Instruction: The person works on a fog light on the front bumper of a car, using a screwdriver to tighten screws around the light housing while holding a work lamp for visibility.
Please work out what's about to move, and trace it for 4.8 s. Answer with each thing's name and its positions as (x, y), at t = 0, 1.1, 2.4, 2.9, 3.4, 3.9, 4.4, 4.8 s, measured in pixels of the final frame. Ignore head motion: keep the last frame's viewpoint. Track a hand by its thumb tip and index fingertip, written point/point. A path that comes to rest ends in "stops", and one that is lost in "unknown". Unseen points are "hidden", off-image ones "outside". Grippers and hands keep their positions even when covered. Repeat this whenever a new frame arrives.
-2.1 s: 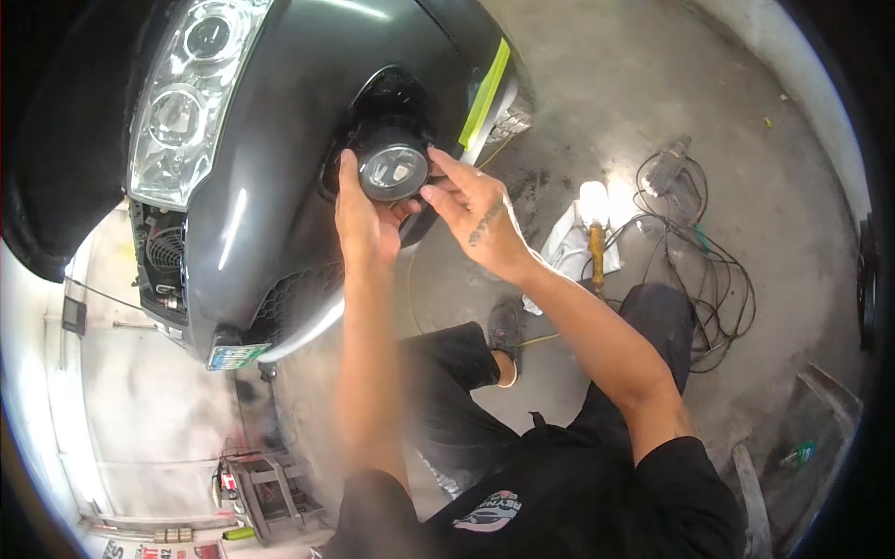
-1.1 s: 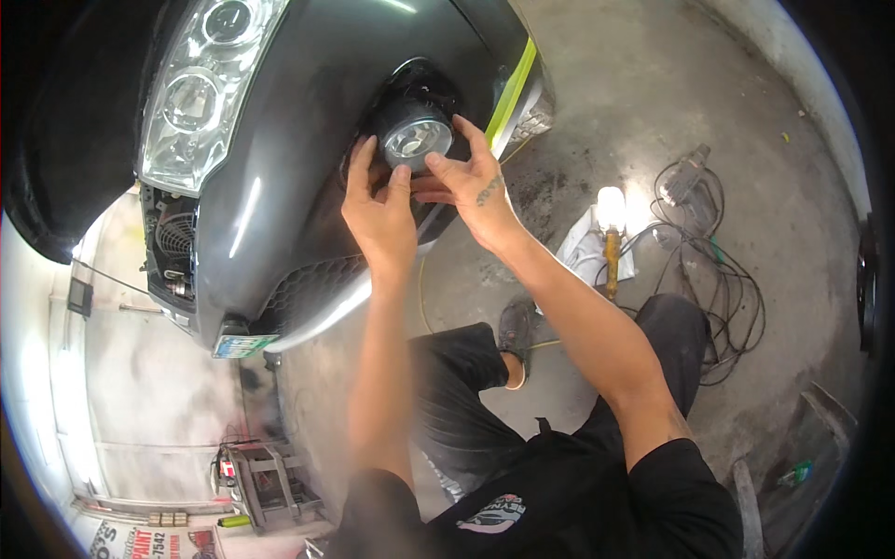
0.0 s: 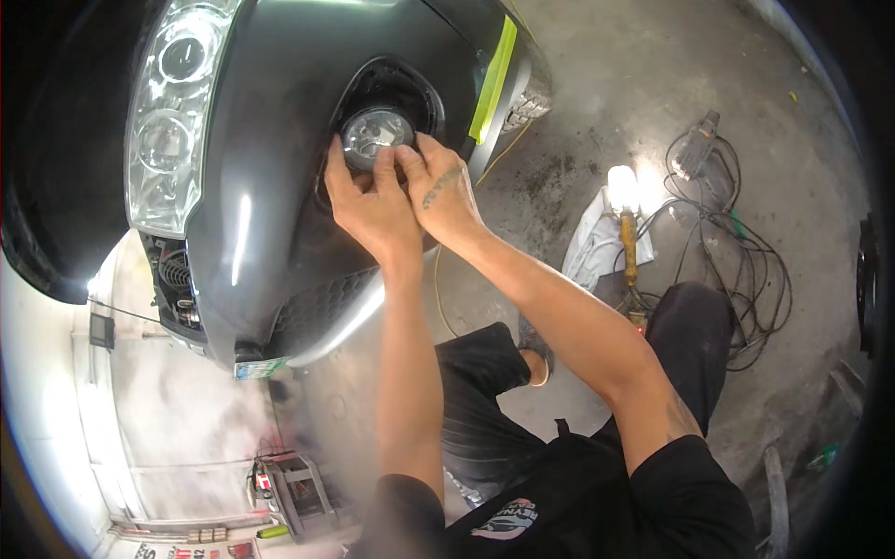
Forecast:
caged work lamp with yellow handle: (626, 219) (626, 219) (626, 219) (620, 203) (549, 260) (538, 247) (533, 261) (549, 254)
left hand: (386, 156)/(339, 142) (382, 152)/(335, 146) (348, 154)/(381, 112) (368, 162)/(398, 110) (365, 167)/(403, 103) (374, 160)/(411, 106) (377, 179)/(377, 152) (376, 161)/(384, 139)
right hand: (406, 149)/(409, 150) (409, 150)/(410, 104) (645, 232)/(660, 212) (620, 258)/(627, 255) (564, 315)/(582, 284) (557, 311)/(576, 288) (545, 323)/(559, 288) (549, 314)/(563, 281)

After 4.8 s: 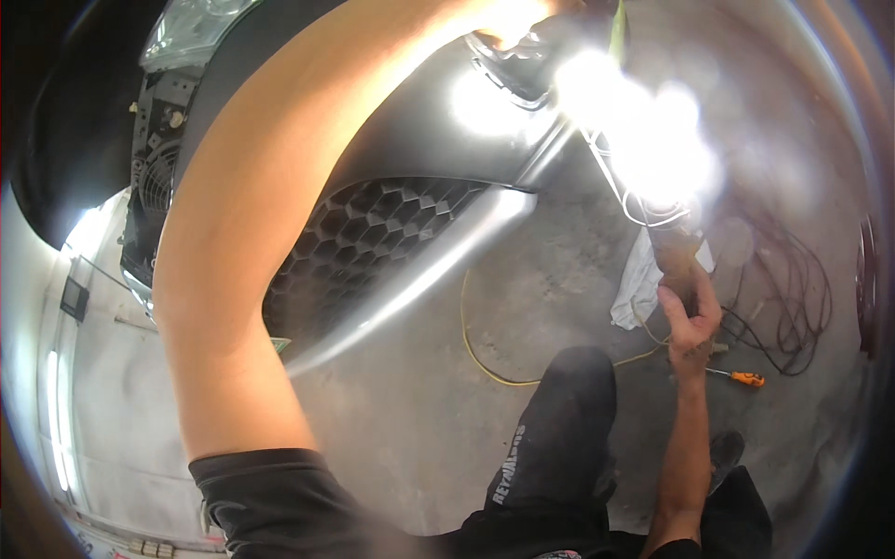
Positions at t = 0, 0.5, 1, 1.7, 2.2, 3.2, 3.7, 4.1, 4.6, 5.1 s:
round fog light: (542, 29) (544, 29) (522, 12) (517, 18) (521, 16) (517, 17) (530, 17) (529, 12) (531, 15) (513, 18)
caged work lamp with yellow handle: (664, 221) (663, 198) (664, 165) (663, 141) (644, 154) (651, 137) (679, 200) (662, 272) (672, 239) (672, 239)
left hand: (516, 43)/(526, 28) (529, 31)/(563, 1) (491, 47)/(559, 7) (489, 61)/(539, 10) (498, 58)/(546, 16) (494, 46)/(545, 9) (492, 52)/outside (551, 127)/(558, 73) (538, 31)/(509, 43) (544, 36)/(479, 33)
right hand: (666, 293)/(675, 256) (668, 274)/(685, 245) (687, 251)/(708, 218) (687, 221)/(704, 189) (681, 224)/(697, 191) (684, 221)/(699, 185) (680, 252)/(691, 237) (664, 297)/(674, 285) (547, 47)/outside (514, 52)/outside

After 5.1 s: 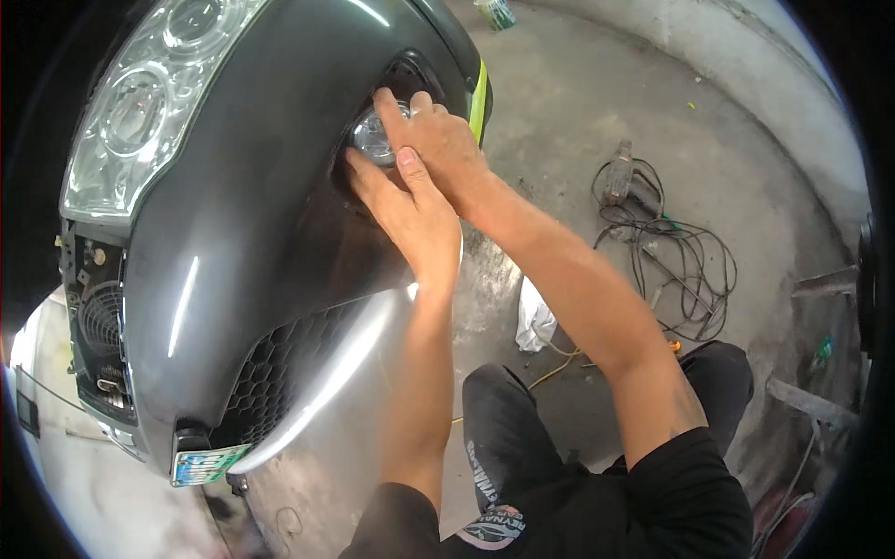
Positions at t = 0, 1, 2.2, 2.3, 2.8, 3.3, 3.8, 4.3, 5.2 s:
left hand: (408, 151)/(353, 149) (435, 189)/(376, 154) (391, 170)/(400, 96) (387, 172)/(398, 97) (399, 169)/(396, 96) (394, 173)/(397, 100) (433, 210)/(424, 152) (456, 265)/(457, 231) (467, 307)/(472, 277)
right hand: (385, 159)/(389, 95) (447, 153)/(453, 110) (415, 147)/(411, 125) (418, 147)/(411, 124) (422, 143)/(410, 115) (423, 152)/(413, 120) (415, 122)/(415, 114) (404, 140)/(386, 94) (389, 114)/(400, 91)

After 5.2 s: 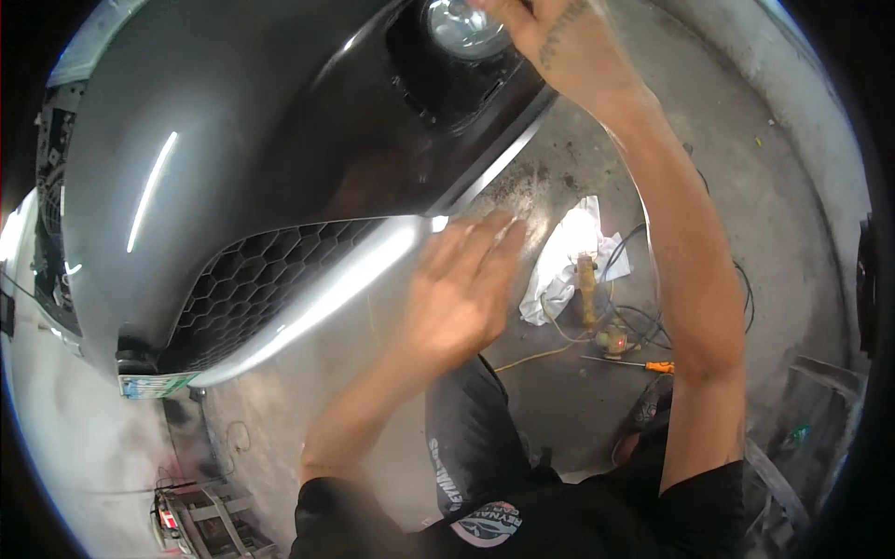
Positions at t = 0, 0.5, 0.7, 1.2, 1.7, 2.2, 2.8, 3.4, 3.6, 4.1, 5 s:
round fog light: (468, 22) hidden hidden hidden (490, 21) (490, 21) (490, 21) (490, 21) (490, 21) (490, 21) (468, 12)
long screwdriver with orange handle: (636, 363) (636, 363) (636, 363) (626, 358) (643, 383) (706, 296) (740, 205) (748, 178) (718, 209) (695, 214) (737, 123)
small metal screw: hidden hidden hidden hidden hidden hidden (595, 145) (603, 135) (595, 137) (572, 110) (532, 17)
left hand: (498, 266)/(518, 230) (515, 278)/(530, 247) (498, 275)/(503, 254) (568, 342)/(563, 338) (527, 340)/(526, 336) (571, 268)/(570, 261) (583, 145)/(588, 139) (590, 131)/(597, 131) (581, 128)/(593, 131) (555, 106)/(570, 104) (472, 66)/outside

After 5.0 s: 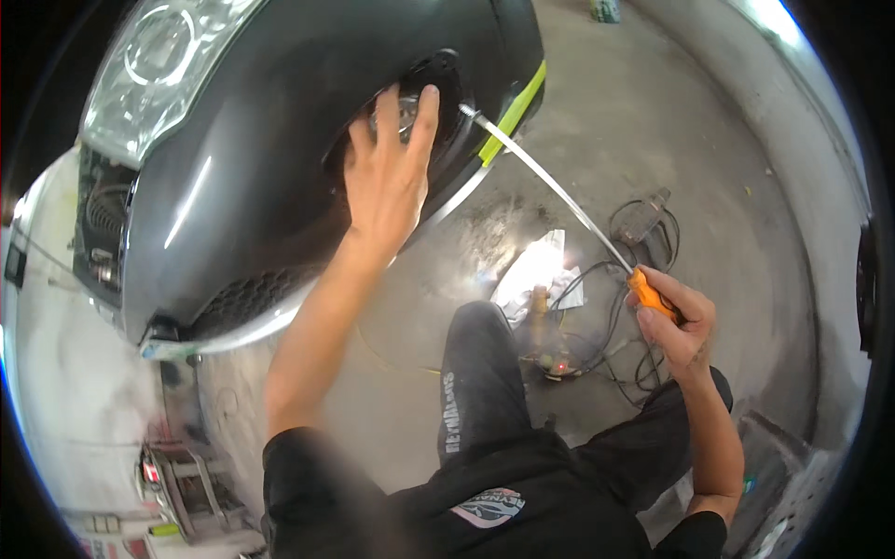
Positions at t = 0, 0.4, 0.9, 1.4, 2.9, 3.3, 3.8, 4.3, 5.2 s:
long screwdriver with orange handle: (590, 226) (588, 187) (582, 170) (587, 150) (565, 110) (559, 119) (546, 108) (544, 140) (556, 117)
small metal screw: (466, 109) (455, 89) (451, 88) (441, 80) (410, 82) (410, 82) (401, 84) (405, 89) (407, 88)
left hand: (418, 148)/(439, 96) (406, 153)/(441, 108) (403, 150)/(449, 113) (399, 156)/(448, 113) (409, 152)/(451, 112) (413, 149)/(450, 111) (415, 146)/(448, 111) (419, 143)/(449, 110) (582, 142)/(565, 119)
right hand: (644, 318)/(639, 272) (648, 267)/(639, 226) (648, 245)/(636, 202) (667, 227)/(648, 172) (705, 190)/(641, 105) (690, 219)/(629, 121) (673, 184)/(635, 118) (603, 230)/(632, 195) (709, 220)/(630, 141)

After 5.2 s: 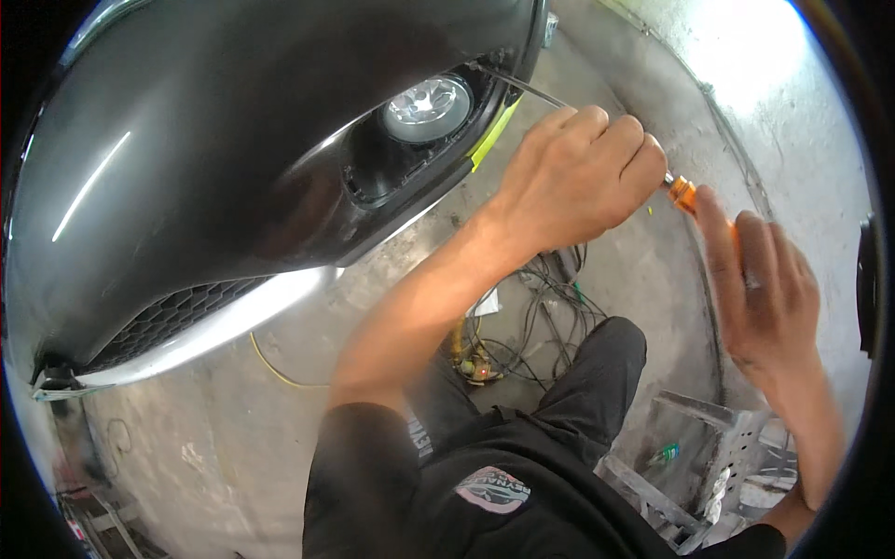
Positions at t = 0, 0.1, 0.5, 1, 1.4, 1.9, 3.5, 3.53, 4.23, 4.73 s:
long screwdriver with orange handle: (629, 151) (636, 165) (620, 168) (612, 186) (611, 185) (611, 191) (580, 202) (580, 206) (571, 213) (570, 209)
small metal screw: (473, 66) (490, 73) (474, 70) hidden hidden hidden hidden hidden hidden hidden
left hand: (629, 175)/(636, 155) (633, 186)/(641, 168) (618, 192)/(613, 182) (601, 196)/(603, 193) (589, 190)/(597, 179) (578, 184)/(584, 176) (542, 168)/(554, 165) (543, 167)/(556, 165) (527, 164)/(549, 156) (539, 156)/(573, 170)
right hand: (731, 254)/(713, 199) (721, 263)/(706, 203) (692, 295)/(690, 208) (660, 322)/(673, 244) (665, 326)/(657, 261) (652, 313)/(648, 252) (630, 336)/(627, 269) (626, 332)/(631, 266) (601, 341)/(609, 281) (608, 340)/(629, 264)

